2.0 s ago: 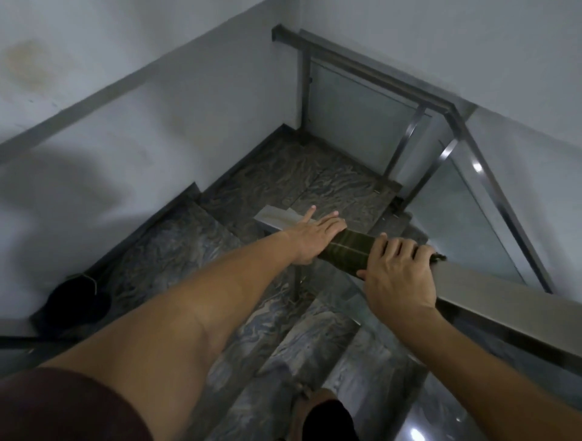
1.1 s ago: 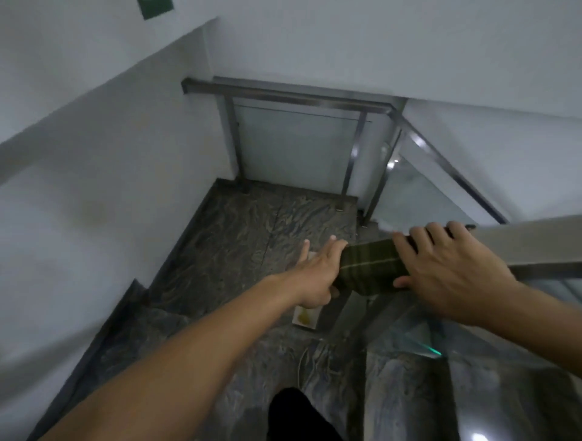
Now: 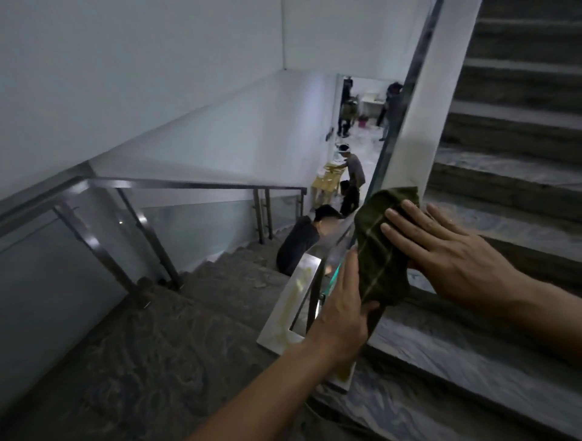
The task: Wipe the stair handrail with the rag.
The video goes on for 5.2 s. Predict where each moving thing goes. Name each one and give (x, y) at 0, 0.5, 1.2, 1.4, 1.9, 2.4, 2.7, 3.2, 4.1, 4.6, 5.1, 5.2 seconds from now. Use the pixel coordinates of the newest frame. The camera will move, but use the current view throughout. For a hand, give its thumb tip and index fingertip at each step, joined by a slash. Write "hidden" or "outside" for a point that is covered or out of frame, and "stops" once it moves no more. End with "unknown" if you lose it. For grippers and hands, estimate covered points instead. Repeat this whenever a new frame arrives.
dark green plaid rag: (380, 250) (377, 269) (340, 340) (332, 357) (310, 354) (294, 350) (304, 352) (292, 342) (293, 287) (301, 280) (280, 331) (282, 337)
left hand: (379, 296)/(356, 245) (367, 305)/(358, 253) (306, 341)/(338, 319) (298, 351)/(329, 334) (292, 365)/(304, 330) (278, 344)/(296, 320) (283, 354)/(292, 332) (286, 324)/(290, 297) (312, 271)/(327, 261) (308, 266)/(319, 257) (279, 315)/(296, 292) (274, 328)/(291, 300)
right hand: (415, 268)/(384, 226) (412, 289)/(387, 251) (350, 379)/(352, 339) (343, 393)/(347, 352) (313, 380)/(326, 353) (300, 372)/(313, 350) (321, 369)/(334, 363) (289, 369)/(304, 346) (282, 290)/(305, 288) (276, 296)/(301, 283) (272, 357)/(293, 337) (284, 365)/(300, 341)

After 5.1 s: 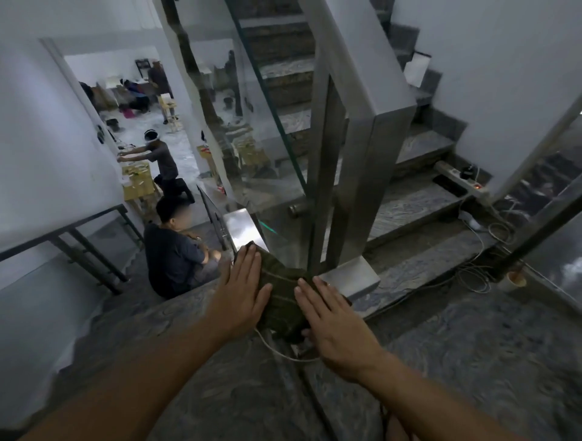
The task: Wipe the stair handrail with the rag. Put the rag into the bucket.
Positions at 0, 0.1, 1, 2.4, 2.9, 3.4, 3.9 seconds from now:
dark green plaid rag: (283, 298) (292, 300) (397, 284) outside outside outside outside
left hand: (270, 282)/(258, 250) (282, 296)/(263, 259) (384, 290)/(387, 263) outside outside outside outside
right hand: (301, 328)/(299, 290) (318, 321)/(308, 287) (428, 292)/(416, 280) outside outside outside outside

